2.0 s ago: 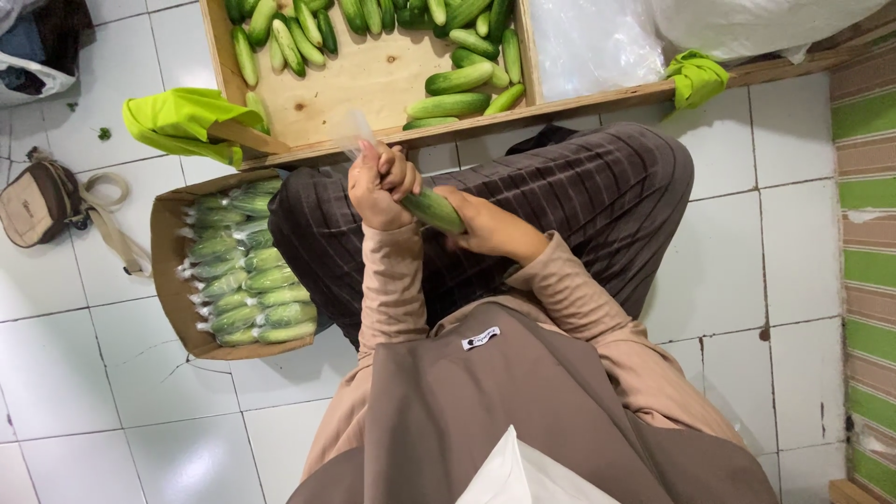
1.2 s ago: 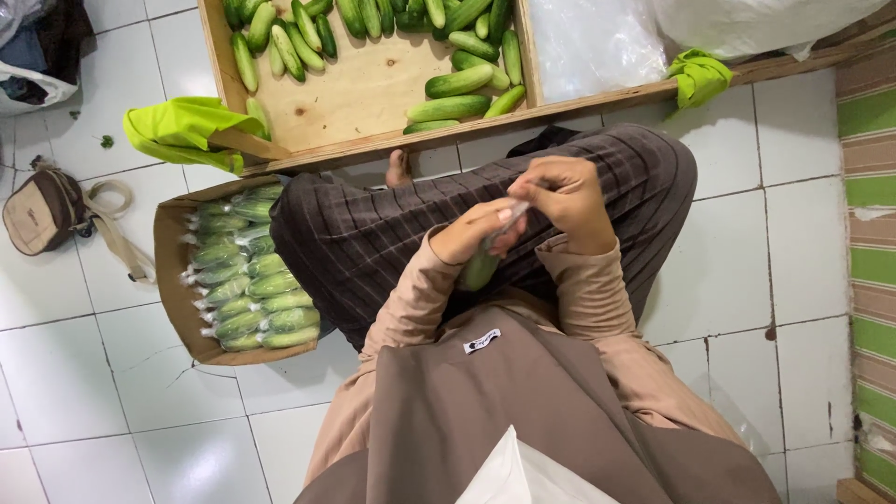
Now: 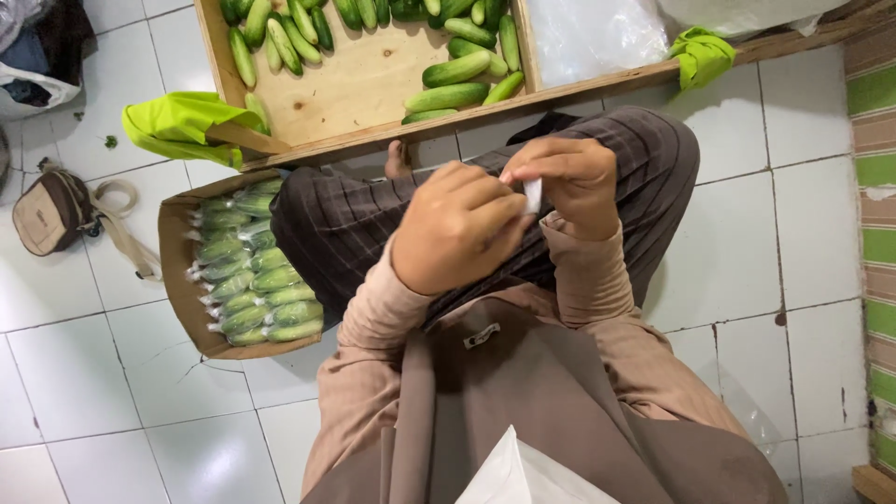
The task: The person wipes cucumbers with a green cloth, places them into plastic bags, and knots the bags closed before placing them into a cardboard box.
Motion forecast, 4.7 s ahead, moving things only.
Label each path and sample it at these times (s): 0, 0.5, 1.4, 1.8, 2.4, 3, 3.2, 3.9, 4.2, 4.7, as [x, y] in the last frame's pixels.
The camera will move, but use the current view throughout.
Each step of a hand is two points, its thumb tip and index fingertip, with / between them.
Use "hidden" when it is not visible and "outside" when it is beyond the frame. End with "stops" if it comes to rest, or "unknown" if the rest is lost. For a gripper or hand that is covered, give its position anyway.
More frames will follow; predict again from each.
green cucumber wrapped in clear plastic: [519, 206] [551, 205] [481, 130] [464, 135] [478, 167] [475, 177] [474, 184] [483, 179] [475, 183] [470, 233]
left hand: [527, 213]/[525, 208] [519, 151]/[515, 153] [459, 127]/[453, 130] [473, 150]/[466, 145] [482, 173]/[471, 172] [481, 178]/[474, 173] [485, 184]/[480, 180] [490, 168]/[487, 166] [482, 166]/[478, 169] [463, 175]/[463, 174]
right hand: [510, 171]/[503, 176] [508, 171]/[510, 188] [460, 145]/[455, 143] [480, 152]/[478, 170] [486, 165]/[485, 183] [478, 170]/[478, 168] [479, 173]/[479, 176] [497, 157]/[495, 163] [484, 159]/[485, 166] [467, 182]/[471, 181]

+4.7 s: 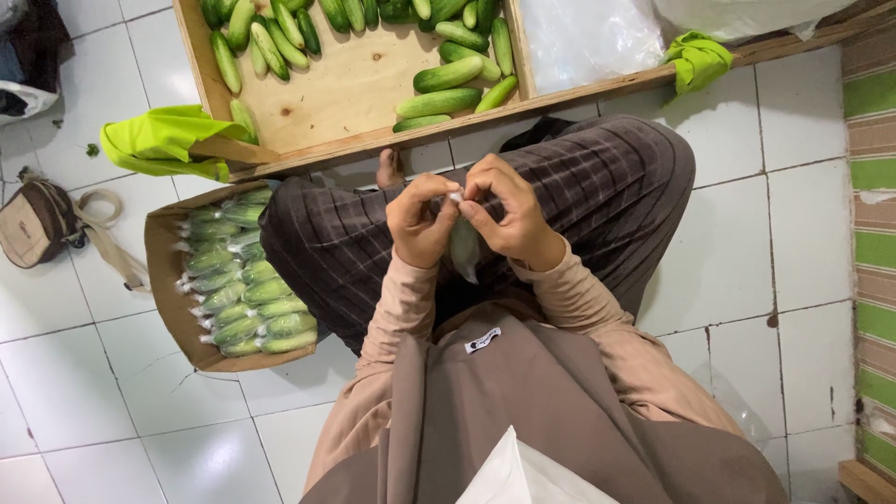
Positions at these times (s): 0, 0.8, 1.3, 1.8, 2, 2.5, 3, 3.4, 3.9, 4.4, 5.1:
green cucumber wrapped in clear plastic: [463, 244] [422, 221] [269, 255] [224, 229] [262, 212] [252, 211] [245, 216] [257, 205] stops
lime green cloth: [164, 139] [164, 139] [164, 139] [164, 139] [164, 139] [164, 139] [164, 139] [164, 139] [112, 136] [420, 118] [465, 114]
left hand: [455, 190]/[455, 189] [413, 227]/[402, 219] [198, 280]/[189, 283] [237, 249]/[228, 244] [274, 239]/[247, 242] [271, 243]/[248, 247] [272, 242]/[248, 245] [262, 249]/[248, 246] [243, 245]/[239, 240] [325, 139]/[317, 125] [304, 72]/[284, 66]
right hand: [459, 201]/[464, 199] [399, 195]/[407, 203] [217, 295]/[198, 264] [212, 249]/[189, 232] [238, 235]/[242, 214] [236, 234]/[250, 230] [211, 234]/[209, 213] [152, 150]/[117, 141] [110, 143]/[127, 126] [396, 113]/[417, 128] [456, 110]/[466, 115]

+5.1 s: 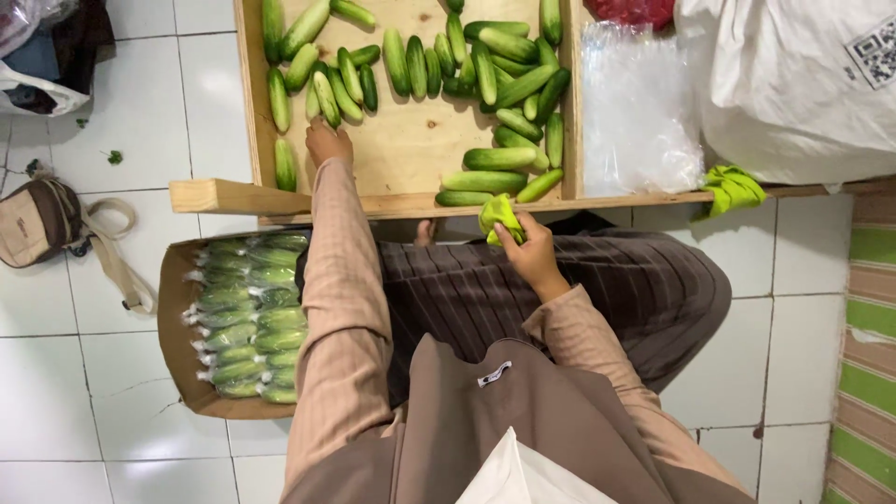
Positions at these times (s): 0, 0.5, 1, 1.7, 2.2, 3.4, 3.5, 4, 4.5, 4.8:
lime green cloth: [500, 218] [493, 214] [526, 219] [497, 220] [500, 225] [515, 233] [515, 231] [502, 230] [495, 239] [478, 252]
pale green cucumber: [326, 98] [332, 100] [461, 178] [474, 232] [492, 245] [499, 261] [499, 262] [491, 254] [496, 249] [468, 259]
left hand: [341, 130]/[323, 121] [353, 114]/[335, 108] [472, 198]/[461, 180] [476, 253]/[470, 222] [487, 270]/[483, 245] [485, 258]/[493, 252] [479, 256]/[490, 251] [473, 242]/[488, 263] [469, 240]/[464, 260] [458, 257]/[483, 238]
right hand: [496, 221]/[504, 226] [491, 221]/[498, 225] [539, 225]/[547, 229] [478, 251]/[484, 226] [468, 249]/[497, 221] [533, 226]/[516, 248] [540, 226]/[520, 248] [506, 237]/[495, 245] [489, 246]/[483, 249] [485, 242]/[468, 260]

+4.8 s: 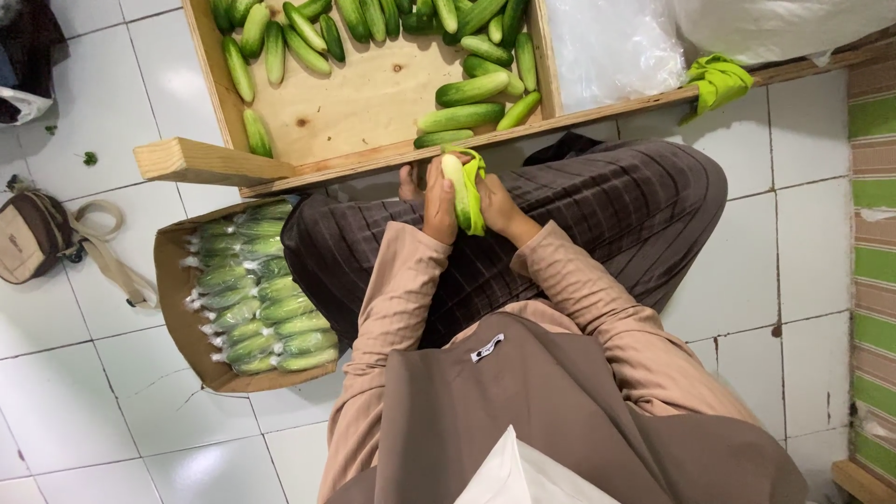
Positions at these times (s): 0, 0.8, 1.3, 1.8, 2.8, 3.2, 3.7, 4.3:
lime green cloth: [470, 190] [466, 185] [476, 191] [478, 190] [484, 159] [479, 164] [466, 174] [466, 192]
pale green cucumber: [456, 181] [440, 172] [440, 173] [439, 174] [439, 178] [464, 167] [457, 173] [443, 176]
left hand: [445, 179]/[468, 157] [449, 172]/[427, 172] [438, 169]/[426, 166] [432, 170]/[426, 163] [419, 166]/[435, 160] [451, 169]/[446, 164] [447, 174]/[431, 148] [436, 177]/[452, 161]
right hand: [475, 173]/[461, 196] [447, 191]/[456, 197] [475, 164]/[464, 193] [479, 168]/[472, 198] [490, 167]/[482, 164] [461, 172]/[456, 165] [458, 181]/[445, 182] [454, 173]/[460, 207]

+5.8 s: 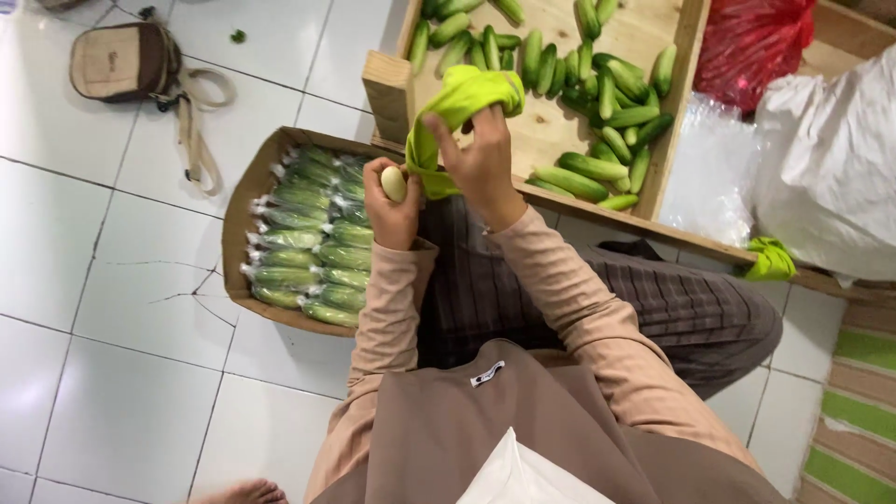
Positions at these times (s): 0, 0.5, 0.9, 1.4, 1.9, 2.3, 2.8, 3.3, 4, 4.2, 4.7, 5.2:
lime green cloth: [456, 118] [389, 90] stops
pale green cucumber: [393, 183] [346, 136] [489, 175] [632, 256] [696, 269] [695, 266] [688, 265] [687, 263] [706, 271] [736, 275] [751, 249] [722, 230]
clear plastic bag: hidden hidden hidden hidden hidden hidden hidden [687, 168] [745, 133] [719, 142] [691, 211] [620, 211]
left hand: [412, 173]/[394, 166] [362, 122]/[351, 127] [490, 170]/[486, 164] [626, 211]/[625, 210] [683, 241]/[686, 226] [691, 248]/[695, 239] [671, 220]/[692, 199] [676, 219]/[663, 214] [732, 187]/[736, 185] [701, 199]/[709, 196] [636, 232]/[639, 220] [615, 234]/[609, 222]
right hand: [428, 117]/[454, 103] [404, 39]/[429, 90] [504, 176]/[486, 164] [619, 258]/[626, 250] [690, 260]/[684, 258] [693, 256]/[686, 254] [686, 255]/[677, 253] [684, 253]/[676, 251] [701, 258]/[697, 257] [724, 263]/[725, 261] [708, 238]/[735, 233] [696, 239]/[704, 224]

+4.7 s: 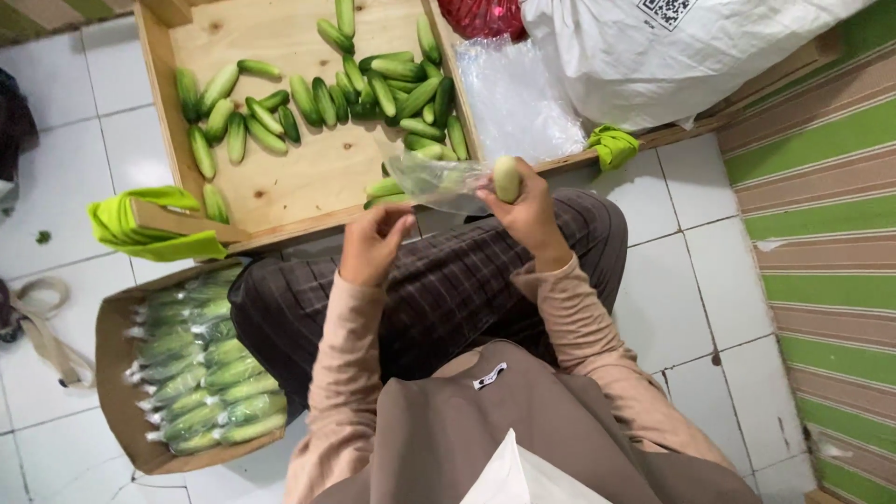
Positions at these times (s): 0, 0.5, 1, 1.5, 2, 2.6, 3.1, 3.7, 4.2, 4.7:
pale green cucumber: [507, 181] [449, 189] [423, 211] [431, 206] [404, 221] [399, 231] [390, 235] [422, 249] [407, 271] [431, 265]
clear plastic bag: [438, 179] [409, 203] [401, 211] [412, 216] [407, 225] [408, 246] [362, 215] [388, 224] [399, 245] [434, 249]
left hand: [417, 219]/[414, 208] [418, 225]/[406, 218] [411, 226]/[390, 212] [416, 235]/[397, 218] [418, 234]/[407, 217] [427, 230]/[421, 223] [323, 194]/[350, 200] [353, 197]/[370, 205] [393, 223]/[397, 239] [464, 258]/[459, 244]
right hand: [468, 193]/[486, 176] [435, 210]/[437, 192] [421, 225]/[426, 199] [435, 213]/[434, 191] [397, 233]/[401, 198] [385, 215]/[386, 217] [428, 244]/[429, 242] [430, 288]/[421, 228] [442, 275]/[427, 220] [431, 223]/[433, 226]

